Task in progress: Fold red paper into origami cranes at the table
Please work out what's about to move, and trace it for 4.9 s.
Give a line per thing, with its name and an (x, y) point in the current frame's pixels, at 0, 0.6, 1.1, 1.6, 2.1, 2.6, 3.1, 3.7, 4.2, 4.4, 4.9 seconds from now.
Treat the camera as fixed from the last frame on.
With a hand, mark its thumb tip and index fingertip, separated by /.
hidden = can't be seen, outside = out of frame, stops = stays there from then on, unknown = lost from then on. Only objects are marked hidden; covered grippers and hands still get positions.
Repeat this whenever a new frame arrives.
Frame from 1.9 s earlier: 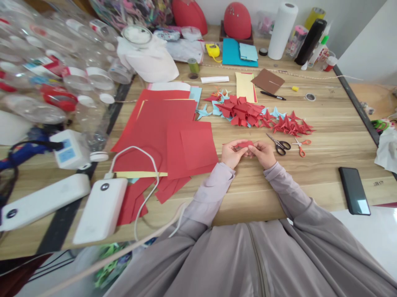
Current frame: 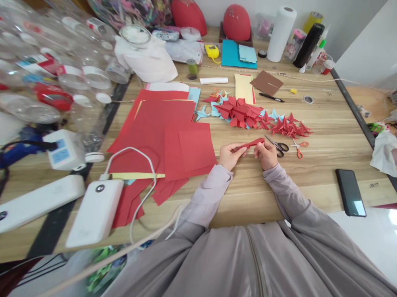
folded red paper piece: (252, 144) (251, 141) (255, 144) (256, 149) (254, 155) (254, 154) (250, 162) (250, 162) (253, 157) (253, 156) (257, 153)
left hand: (248, 148)/(247, 144) (246, 144)/(246, 146) (249, 150)/(248, 148) (245, 146)/(245, 150) (250, 151)/(246, 150) (246, 149)/(246, 147) (250, 155)/(252, 154) (251, 156)/(250, 159) (248, 152)/(248, 147) (246, 152)/(247, 147) (244, 148)/(244, 143)
right hand: (258, 142)/(257, 151) (248, 149)/(248, 149) (248, 150)/(250, 147) (254, 155)/(254, 154) (257, 162)/(249, 156) (258, 162)/(247, 154) (254, 168)/(251, 165) (253, 168)/(251, 166) (256, 163)/(249, 158) (256, 162)/(249, 158) (259, 160)/(256, 155)

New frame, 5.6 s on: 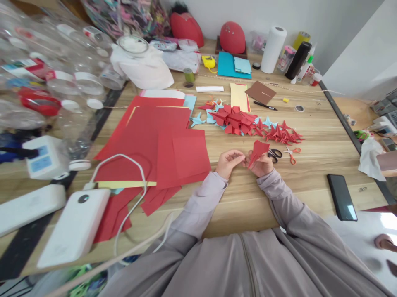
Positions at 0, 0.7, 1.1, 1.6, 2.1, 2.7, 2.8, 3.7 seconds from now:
folded red paper piece: (259, 151) (252, 150) (246, 151) (237, 156) (236, 138) (230, 125) stops
left hand: (245, 157)/(243, 157) (241, 152)/(238, 152) (236, 149)/(233, 148) (227, 148)/(226, 149) (220, 143)/(218, 139) (226, 146)/(226, 146) (228, 147)/(229, 147) (232, 149)/(230, 155)
right hand: (255, 159)/(256, 156) (249, 154)/(250, 153) (248, 155)/(248, 159) (242, 161)/(244, 162) (243, 145)/(241, 148) (234, 145)/(237, 151) (234, 158)/(237, 164) (201, 251)/(191, 249)

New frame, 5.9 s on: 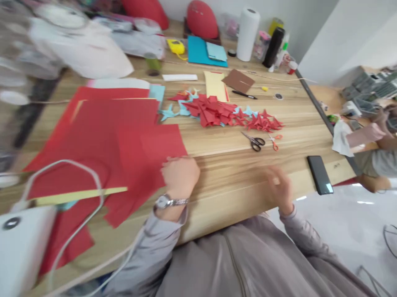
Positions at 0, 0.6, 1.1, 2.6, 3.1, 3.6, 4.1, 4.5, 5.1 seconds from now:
red square paper sheet: (163, 150) (163, 146) (178, 141) (219, 154) (218, 151) (217, 155) (215, 144) (215, 148) (221, 149)
black smartphone: (320, 174) (315, 159) (316, 164) stops
left hand: (187, 165)/(180, 161) (193, 164)/(180, 166) (181, 162)/(187, 147) (204, 164)/(221, 156) (210, 165)/(223, 161) (215, 151)/(212, 141) (208, 150)/(210, 147) (212, 157)/(216, 157) (207, 153)/(212, 150)
right hand: (270, 177)/(269, 171) (309, 164)/(322, 162) (258, 166)/(266, 144) (328, 176)/(347, 184) (229, 152)/(223, 148) (225, 152)/(220, 152) (229, 152)/(224, 151) (231, 156)/(223, 155) (241, 149)/(237, 153)

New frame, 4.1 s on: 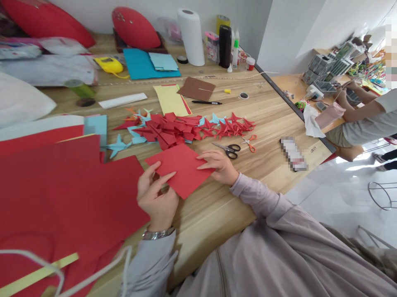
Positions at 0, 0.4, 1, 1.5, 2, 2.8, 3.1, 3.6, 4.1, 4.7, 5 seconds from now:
red square paper sheet: (181, 168) (183, 171) (191, 171) (199, 169) (196, 167) (199, 170) (196, 170) (190, 169) (196, 168) (201, 165) (203, 167)
left hand: (175, 176)/(175, 173) (184, 181)/(187, 180) (175, 179)/(180, 174) (180, 185)/(194, 176) (186, 182)/(192, 181) (179, 179)/(183, 178) (179, 182)/(183, 177) (181, 180)/(159, 169) (177, 181)/(172, 172) (188, 183)/(188, 168) (204, 187)/(201, 174)
right hand: (202, 170)/(196, 170) (206, 172)/(197, 173) (214, 162)/(211, 168) (216, 169)/(207, 171) (214, 169)/(210, 170) (213, 162)/(217, 163) (214, 164)/(216, 164) (217, 159)/(218, 147) (204, 182)/(197, 183) (209, 168)/(210, 171) (208, 166)/(211, 169)

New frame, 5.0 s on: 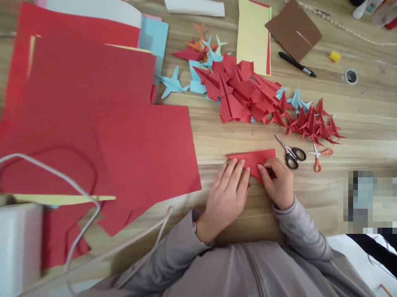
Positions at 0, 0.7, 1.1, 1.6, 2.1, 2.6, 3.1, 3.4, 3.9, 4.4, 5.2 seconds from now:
red square paper sheet: (255, 163) (254, 162) (254, 162) (253, 163) (253, 163) (253, 162) (253, 162) (252, 162) (252, 161) (253, 161) (247, 158)
right hand: (261, 166)/(262, 171) (262, 165)/(257, 157) (262, 165)/(257, 155) (261, 165)/(257, 156) (261, 165)/(258, 156) (261, 164)/(258, 156) (261, 164)/(258, 156) (261, 165)/(257, 156) (260, 165)/(258, 154) (260, 160)/(255, 156) (256, 161)/(255, 158)

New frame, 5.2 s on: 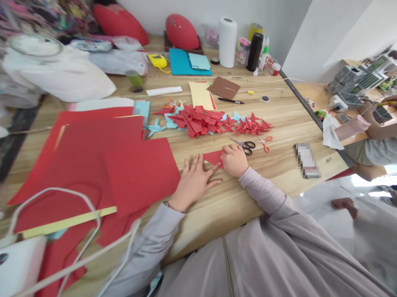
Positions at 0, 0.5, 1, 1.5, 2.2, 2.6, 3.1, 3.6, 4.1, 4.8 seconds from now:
red square paper sheet: (214, 158) (215, 159) (217, 159) (216, 159) (217, 156) (210, 154) (214, 155) (221, 157) stops
left hand: (220, 181)/(219, 164) (227, 187)/(225, 169) (227, 188)/(226, 172) (209, 164)/(209, 155) (211, 158)/(211, 155) (204, 156)/(207, 144) (204, 153)/(206, 147) (204, 153)/(206, 148) (204, 152)/(208, 147) (214, 171)/(213, 161)
right hand: (221, 157)/(222, 158) (222, 156)/(223, 157) (223, 156)/(223, 156) (217, 167)/(219, 157) (213, 173)/(213, 166) (206, 165)/(207, 154) (208, 165)/(209, 158) (208, 180)/(211, 169) (212, 192)/(218, 184) (215, 190)/(212, 180)

